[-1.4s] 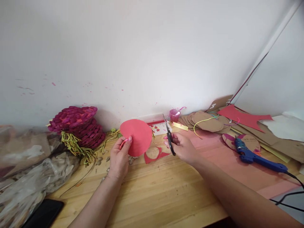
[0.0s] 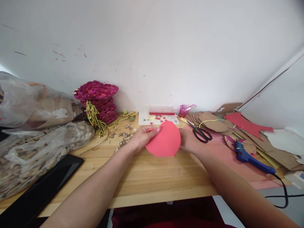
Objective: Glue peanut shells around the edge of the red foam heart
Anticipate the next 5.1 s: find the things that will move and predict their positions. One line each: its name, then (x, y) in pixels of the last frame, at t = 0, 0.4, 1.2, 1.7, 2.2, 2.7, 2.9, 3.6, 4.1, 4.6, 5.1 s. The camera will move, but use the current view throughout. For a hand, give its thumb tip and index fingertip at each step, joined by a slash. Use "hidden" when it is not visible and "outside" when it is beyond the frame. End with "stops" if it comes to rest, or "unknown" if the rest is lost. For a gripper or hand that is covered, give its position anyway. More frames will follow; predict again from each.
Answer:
red foam heart with tassel: (165, 140) (169, 167) (170, 166) (170, 166) (170, 166) (170, 166) (170, 166) (170, 166) (170, 166) (173, 167) (176, 163)
red foam scrap: (163, 140) (164, 139) (168, 134) (165, 138) (136, 118) (138, 121) (124, 112) hidden hidden hidden hidden
left hand: (162, 128)/(161, 133) (170, 146)/(171, 146) (165, 132)/(166, 135) (169, 135)/(169, 146) (141, 114)/(146, 120) (142, 114)/(143, 117) (126, 106)/(129, 109) unknown
right hand: (169, 137)/(170, 136) (168, 138)/(167, 138) (171, 135)/(172, 137) (166, 139)/(167, 144) (170, 136)/(167, 136) (171, 134)/(169, 137) (171, 134)/(169, 137) (170, 133)/(168, 137) (174, 128)/(171, 131) stops

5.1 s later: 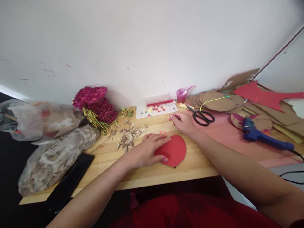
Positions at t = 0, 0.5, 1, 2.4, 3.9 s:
red foam heart with tassel: (171, 151) (172, 151) (170, 146) (172, 142) (172, 142)
left hand: (167, 159)/(172, 140) (167, 155)/(170, 141) (164, 158)/(169, 150) (185, 190)/(186, 175) (178, 156)/(177, 136)
right hand: (169, 116)/(170, 118) (168, 116)/(170, 122) (167, 119)/(169, 124) (165, 123)/(169, 125) (167, 123)/(170, 128)

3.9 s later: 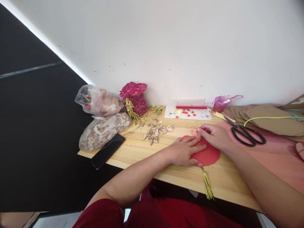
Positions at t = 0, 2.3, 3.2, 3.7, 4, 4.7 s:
black smartphone: (108, 151) (108, 151) (112, 148) (115, 146) (124, 139) (125, 141)
left hand: (205, 167)/(206, 145) (137, 114)/(139, 110) unknown

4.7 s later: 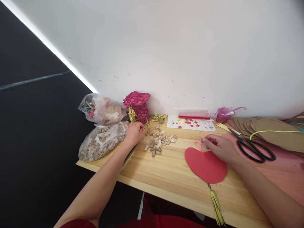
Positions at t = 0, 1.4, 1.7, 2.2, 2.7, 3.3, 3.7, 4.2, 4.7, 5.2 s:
right hand: (202, 138)/(204, 144) (203, 137)/(205, 143) (203, 137)/(204, 143) (209, 129)/(207, 135) (205, 134)/(206, 139) (202, 137)/(202, 138) (200, 138)/(201, 139) (203, 140)/(203, 144) stops

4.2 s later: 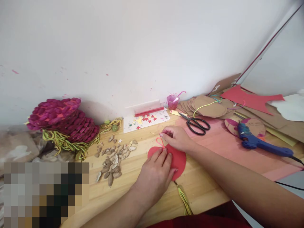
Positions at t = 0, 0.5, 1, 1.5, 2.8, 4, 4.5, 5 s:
left hand: (174, 168)/(171, 154) (175, 170)/(171, 153) (175, 171)/(170, 152) (173, 175)/(173, 162) (174, 172)/(171, 149) (179, 175)/(171, 171) (166, 164)/(174, 160) (167, 164)/(174, 159)
right hand: (161, 135)/(163, 139) (161, 135)/(162, 139) (161, 135)/(163, 139) (161, 135)/(163, 139) (161, 134)/(163, 138) (160, 134)/(163, 137) (164, 127)/(168, 131) (251, 137)/(254, 131)

